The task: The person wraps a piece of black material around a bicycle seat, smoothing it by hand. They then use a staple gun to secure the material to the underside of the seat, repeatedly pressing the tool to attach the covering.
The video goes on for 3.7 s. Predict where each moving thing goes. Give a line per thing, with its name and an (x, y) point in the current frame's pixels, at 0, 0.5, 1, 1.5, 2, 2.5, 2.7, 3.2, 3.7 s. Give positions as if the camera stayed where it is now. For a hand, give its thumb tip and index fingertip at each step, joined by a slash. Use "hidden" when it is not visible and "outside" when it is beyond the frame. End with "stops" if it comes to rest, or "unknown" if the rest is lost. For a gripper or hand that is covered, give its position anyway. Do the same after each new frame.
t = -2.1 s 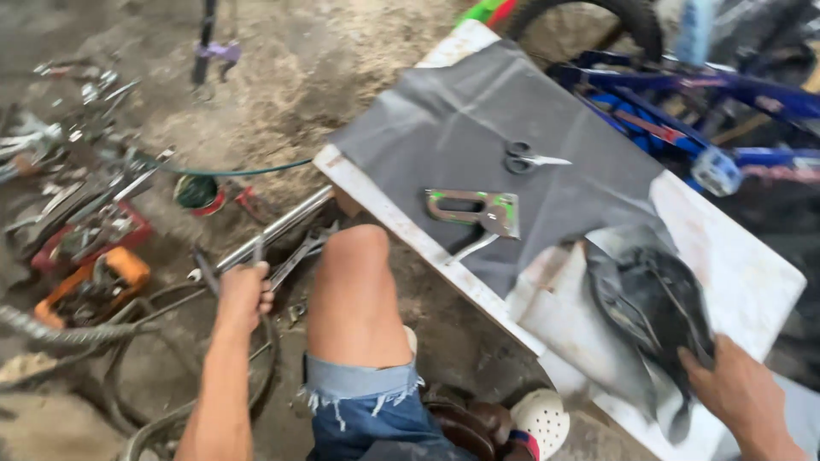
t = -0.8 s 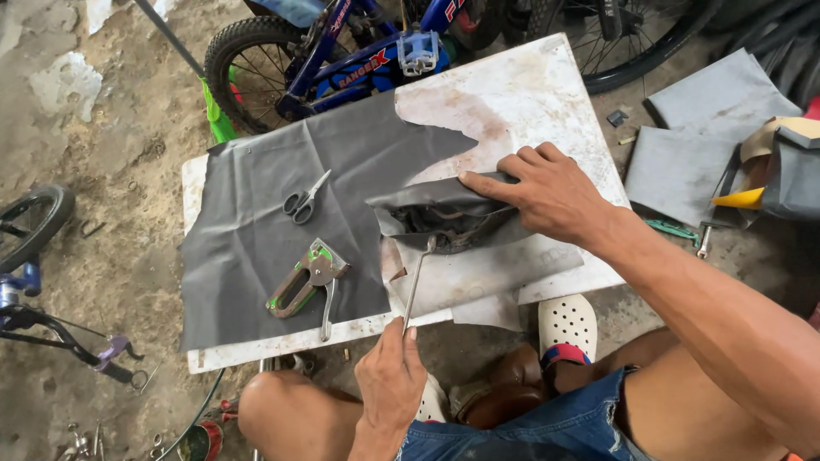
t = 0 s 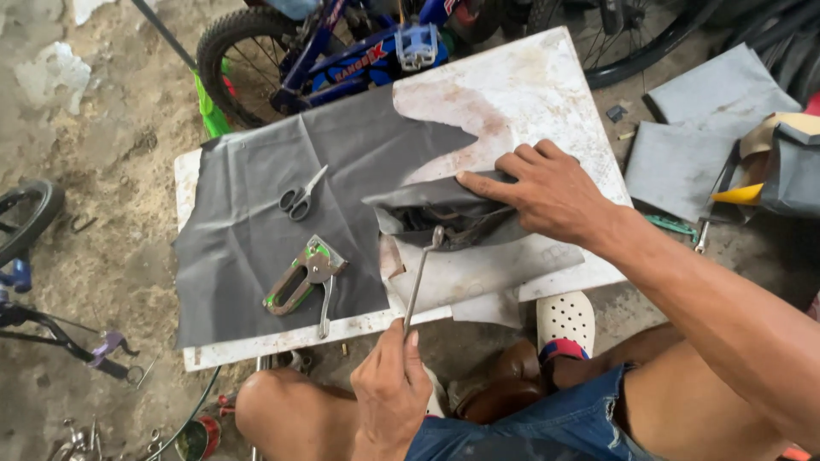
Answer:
metal wrench: (416, 287) (408, 299) (416, 298) (399, 315) (418, 301) (411, 337) (421, 307) (407, 343) (419, 306)
bicycle seat with black cover: (455, 215) (456, 226) (453, 229) (457, 230) (454, 227) (463, 229) (456, 241) stops
right hand: (528, 200)/(462, 178) (530, 208)/(463, 184) (527, 211)/(461, 190) (528, 215)/(462, 192) (529, 211)/(463, 188) (532, 212)/(469, 189) (533, 222)/(466, 199) stops

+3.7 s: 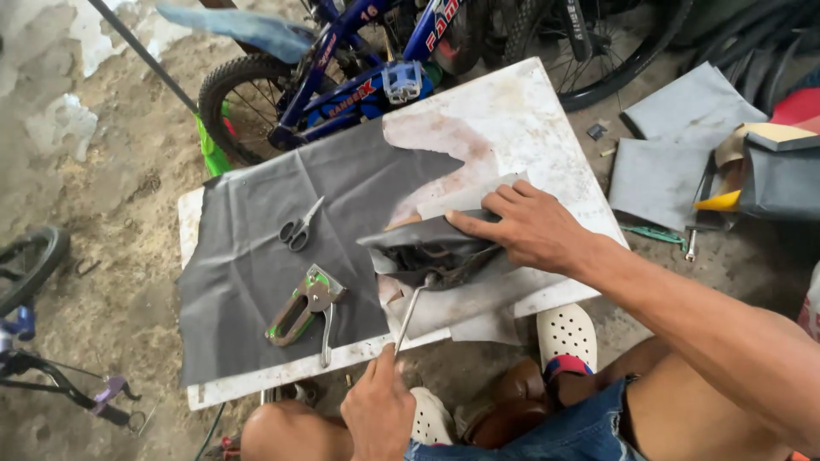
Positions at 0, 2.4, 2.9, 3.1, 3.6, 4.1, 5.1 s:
bicycle seat with black cover: (442, 252) (443, 258) (441, 254) (436, 250) (433, 246) (441, 224) (371, 257)
right hand: (514, 234)/(450, 213) (447, 305)/(421, 288) (472, 295)/(436, 271) (475, 290)/(438, 272) (447, 285)/(428, 274) (453, 264)/(436, 255) (400, 291)/(390, 245)

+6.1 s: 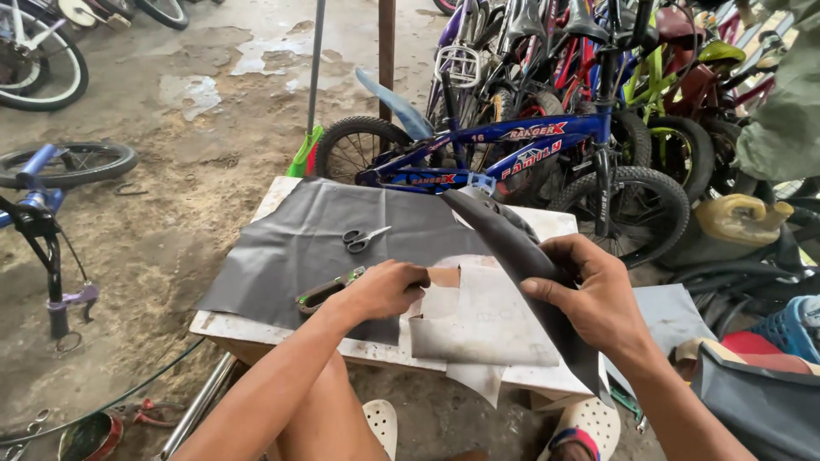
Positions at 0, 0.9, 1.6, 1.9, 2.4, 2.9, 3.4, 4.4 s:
bicycle seat with black cover: (528, 271) (482, 247) (499, 251) (491, 258) (481, 288) (474, 308) stops
left hand: (418, 293)/(424, 286) (453, 216)/(448, 213) (450, 276)/(436, 260) (441, 272)/(440, 262) (449, 278)/(452, 267) (452, 278)/(446, 274) (455, 312)/(441, 314) (450, 321)/(448, 318)
right hand: (524, 285)/(538, 253) (509, 291)/(507, 270) (520, 300)/(507, 281) (520, 311)/(498, 284) (520, 333)/(497, 317) (506, 349)/(492, 328) (513, 347)/(490, 329) (520, 344)/(489, 334)

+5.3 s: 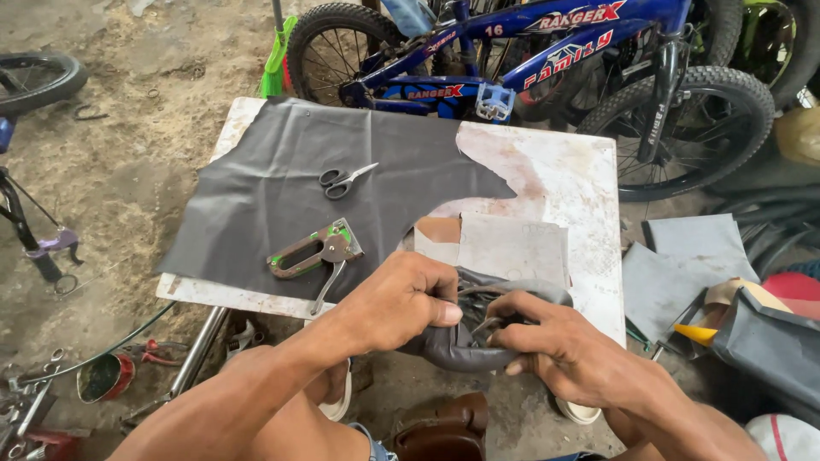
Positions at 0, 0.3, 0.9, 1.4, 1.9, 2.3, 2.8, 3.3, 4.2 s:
bicycle seat with black cover: (477, 320) (498, 298) (500, 303) (499, 290) (480, 313) (478, 331) (453, 246) (472, 237) (458, 243)
left hand: (454, 317)/(444, 313) (452, 327)/(453, 314) (460, 332)/(459, 311) (465, 316)/(455, 306) (477, 285)/(465, 278) (477, 285)/(467, 279) (421, 210)/(420, 216) (471, 261)/(469, 253) (449, 280)/(453, 275)
right hand: (543, 353)/(494, 351) (526, 355)/(495, 336) (542, 354)/(504, 339) (553, 352)/(504, 332) (522, 330)/(494, 298) (520, 337)/(492, 301) (594, 238)/(587, 222) (583, 246)/(585, 227) (450, 305)/(462, 266)

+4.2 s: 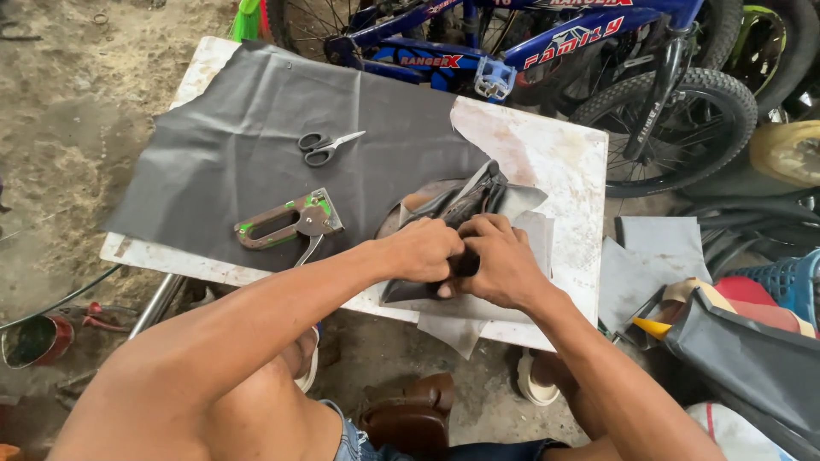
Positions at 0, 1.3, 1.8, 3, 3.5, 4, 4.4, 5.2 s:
bicycle seat with black cover: (455, 230) (464, 228) (471, 229) (509, 240) (526, 245) (539, 252) (532, 255) (509, 256)
left hand: (442, 268)/(446, 263) (461, 287)/(456, 274) (460, 270)/(455, 264) (506, 319)/(509, 261) (496, 330)/(534, 262) (530, 320)/(532, 276) (533, 290)/(518, 277) (514, 255)/(495, 252)
right hand: (443, 294)/(457, 255) (457, 293)/(460, 270) (454, 301)/(456, 268) (516, 266)/(518, 268) (549, 267)/(554, 271) (548, 274)/(554, 280) (539, 275)/(546, 287) (527, 266)/(532, 278)

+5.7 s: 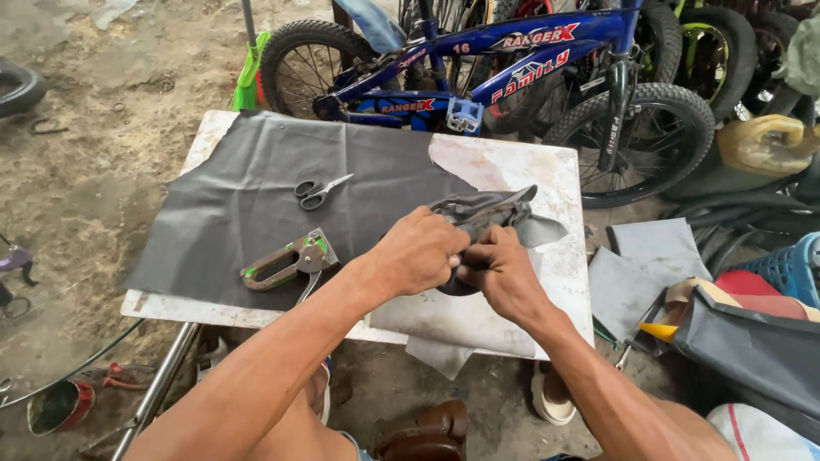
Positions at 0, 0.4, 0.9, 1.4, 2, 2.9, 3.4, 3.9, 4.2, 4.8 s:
bicycle seat with black cover: (471, 233) (458, 238) (453, 237) (457, 235) (460, 238) (458, 238) (459, 237) stops
left hand: (453, 258)/(449, 256) (427, 268)/(433, 268) (435, 283)/(431, 271) (423, 264)/(425, 266) (441, 271)/(436, 265) (427, 290)/(438, 284) (427, 289)/(432, 288) (426, 289)/(430, 291) (432, 280)/(438, 279) (438, 272)/(437, 269)
right hand: (459, 274)/(457, 263) (449, 278)/(444, 269) (448, 275)/(446, 270) (445, 298)/(443, 287) (431, 291)/(443, 274) (450, 301)/(445, 277) (450, 300)/(452, 276) (453, 299)/(454, 282) (454, 294)/(452, 279) (460, 297)/(451, 290)

